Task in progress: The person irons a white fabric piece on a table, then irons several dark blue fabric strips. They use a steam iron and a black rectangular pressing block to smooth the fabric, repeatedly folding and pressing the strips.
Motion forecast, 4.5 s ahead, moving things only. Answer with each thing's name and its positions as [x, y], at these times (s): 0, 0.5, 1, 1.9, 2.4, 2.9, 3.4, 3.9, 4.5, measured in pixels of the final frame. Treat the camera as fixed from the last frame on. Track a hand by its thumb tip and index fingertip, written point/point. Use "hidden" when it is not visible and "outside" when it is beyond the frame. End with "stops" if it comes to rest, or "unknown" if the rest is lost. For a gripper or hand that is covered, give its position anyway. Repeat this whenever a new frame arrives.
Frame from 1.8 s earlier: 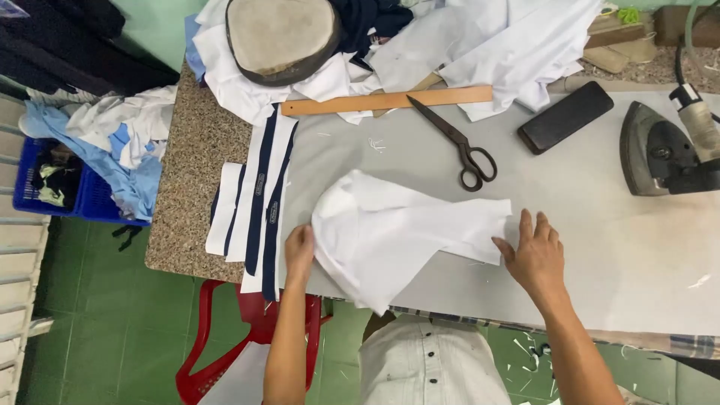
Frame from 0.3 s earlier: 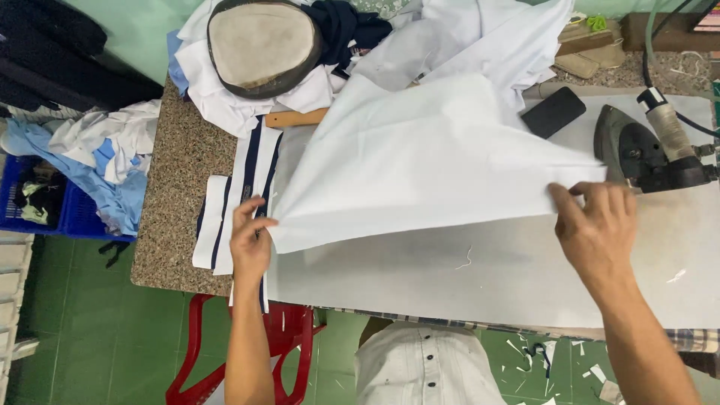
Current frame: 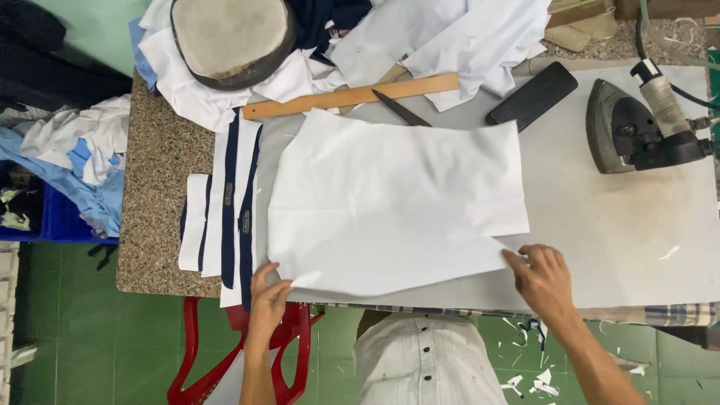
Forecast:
white fabric sleeve piece: [396, 205] [393, 222] [391, 217] [389, 268] [370, 239] [371, 238] [369, 238] [352, 246] [373, 233]
steam iron: [639, 127] [639, 127] [639, 127] [639, 127] [637, 125] [604, 177] [451, 176] [300, 196] [337, 242]
left hand: [291, 287]/[295, 288] [297, 235]/[296, 224] [276, 215]/[274, 218] [246, 227]/[238, 229] [430, 247]/[401, 217] [423, 223]/[410, 194] [337, 220]/[324, 197] [297, 234]/[271, 219] [265, 247]/[262, 226]
right hand: [526, 262]/[506, 251] [502, 225]/[499, 215] [517, 196]/[522, 197] [518, 229]/[517, 219] [645, 128]/[678, 103] [597, 161]/[622, 150] [444, 170]/[462, 151] [284, 214]/[298, 197] [314, 259]/[331, 243]

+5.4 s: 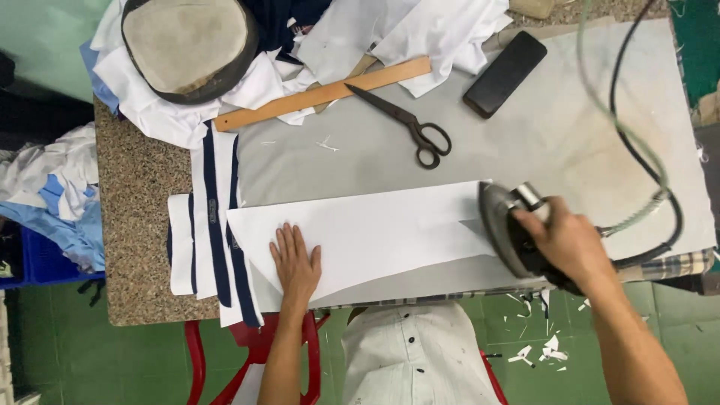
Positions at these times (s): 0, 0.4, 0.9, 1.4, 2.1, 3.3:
white fabric sleeve piece: [366, 239] [371, 238] [314, 316] outside outside hidden
steam iron: [531, 236] [580, 161] [513, 203] hidden hidden [598, 240]
left hand: [317, 247]/[294, 225] [303, 208]/[288, 188] [246, 403]/[245, 404] outside outside [508, 202]/[514, 169]
right hand: [517, 213]/[543, 211] [536, 144]/[567, 113] [343, 261]/[346, 259] [267, 393]/[267, 391] [272, 352]/[257, 338] [589, 227]/[604, 216]

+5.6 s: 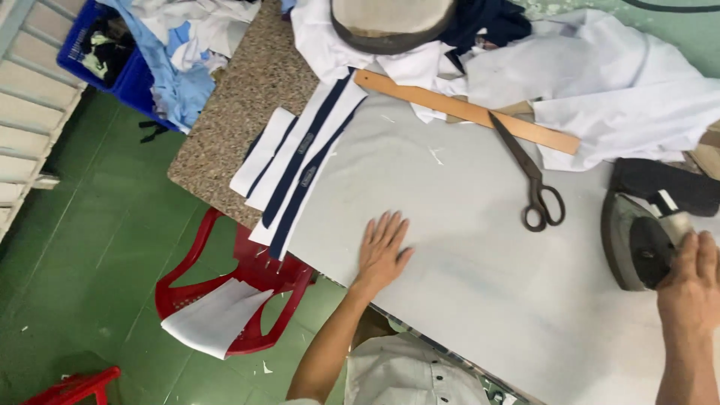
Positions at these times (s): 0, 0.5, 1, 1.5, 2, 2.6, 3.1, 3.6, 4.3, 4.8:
steam iron: [652, 242] [621, 257] [545, 324] [573, 297] [566, 295] [565, 289] [582, 299] [582, 299] [569, 296] [566, 298]
short dark blue fabric strip with white backing: [262, 152] [269, 155] [395, 190] [433, 234] [433, 234] [436, 224] [410, 270] [421, 253] stops
left hand: [414, 248]/[409, 220] [255, 181]/[239, 187] [433, 241]/[435, 229] [467, 189]/[478, 177] [377, 253]/[389, 241] [475, 291]/[484, 261] [437, 258]/[429, 246] [390, 239]/[382, 241] [425, 265]/[456, 261] [430, 277]/[450, 274]

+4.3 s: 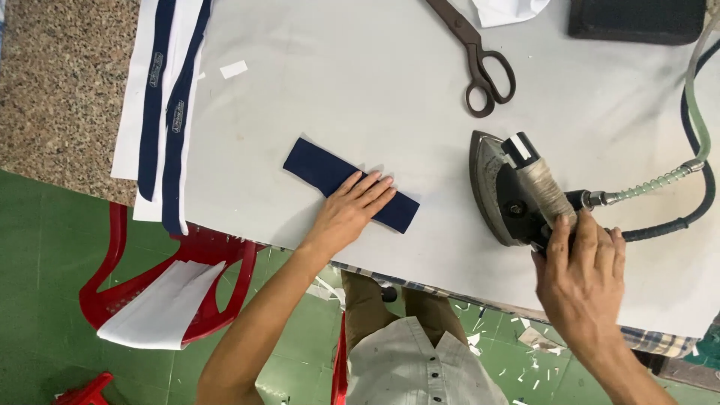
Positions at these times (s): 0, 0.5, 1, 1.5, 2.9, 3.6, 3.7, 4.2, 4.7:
steam iron: [531, 196] [528, 199] [436, 179] [433, 182] [441, 184] [431, 171] [418, 165] [412, 168] [401, 154]
left hand: [360, 201]/[393, 186] [371, 212]/[392, 203] [380, 214]/[392, 205] [369, 210]/[364, 188] [372, 203]/[363, 181] [377, 210]/[368, 188] [376, 210]/[365, 191] [347, 195]/[330, 159] [353, 197]/[328, 160]
right hand: [532, 252]/[568, 214] [519, 179]/[536, 155] [403, 170]/[425, 147] [400, 192]/[413, 177] [411, 205]/[419, 187] [400, 179]/[414, 159] [387, 173]/[399, 155] [381, 177]/[390, 160] [371, 161]/[385, 146]

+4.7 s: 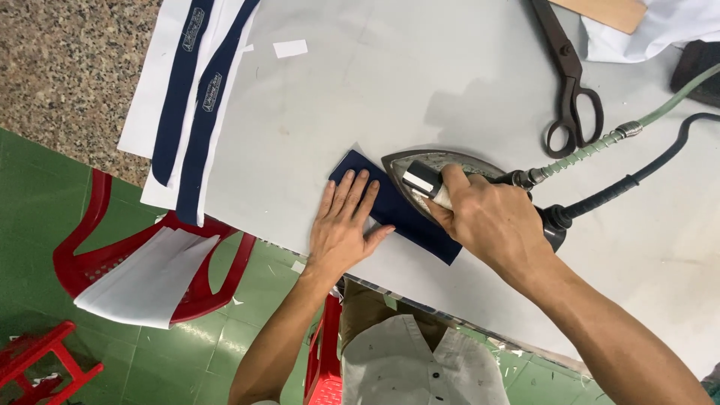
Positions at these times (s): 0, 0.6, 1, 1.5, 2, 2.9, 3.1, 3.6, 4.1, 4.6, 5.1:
steam iron: [470, 197] [456, 192] [451, 193] [452, 193] [437, 185] [440, 191] [440, 191] [440, 191] [433, 188] [434, 180] [427, 188]
black rectangular pressing block: [699, 72] [699, 72] [699, 72] [699, 72] [699, 72] outside [695, 114] [648, 218] [308, 235] [273, 168] [272, 162]
left hand: [398, 225]/[379, 181] [394, 219]/[375, 181] [384, 205]/[362, 165] [383, 205]/[361, 164] [367, 207]/[346, 173] [372, 227]/[328, 197] [371, 227]/[328, 198] [368, 251]/[335, 223] [323, 234]/[303, 222] [298, 177]/[255, 150] [298, 178]/[261, 152]
right hand: [437, 200]/[453, 184] [424, 197]/[439, 179] [424, 217]/[436, 170] [410, 205]/[429, 164] [385, 185]/[417, 168] [649, 108]/[711, 81] [615, 188]/[679, 160] [636, 259]/[668, 237] [421, 238]/[426, 206] [387, 187]/[416, 160] [375, 191]/[410, 173]

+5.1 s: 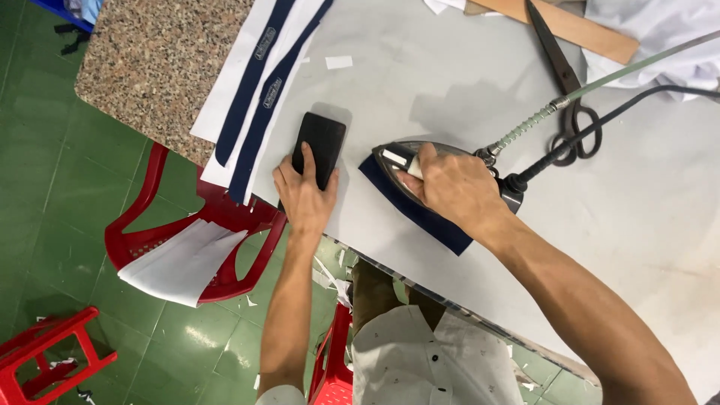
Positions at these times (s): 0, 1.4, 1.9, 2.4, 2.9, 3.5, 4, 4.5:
steam iron: [444, 182] [584, 252] [547, 276] [505, 286] [477, 276] [480, 262] stops
black rectangular pressing block: [314, 158] [369, 86] stops
short dark blue fabric strip with white backing: [413, 209] [417, 203] [390, 189] [385, 188] stops
left hand: [335, 171]/[309, 145] [397, 206]/[418, 180] [417, 244]/[429, 202] [429, 248]/[451, 213] [428, 240]/[450, 213] [437, 217]/[455, 193] stops
right hand: [401, 178]/[431, 168] [577, 253]/[628, 239] [551, 259]/[564, 252] [495, 276]/[525, 269] [461, 261]/[484, 260] [465, 244]/[484, 247] [470, 244]/[488, 248] [468, 241]/[489, 243]

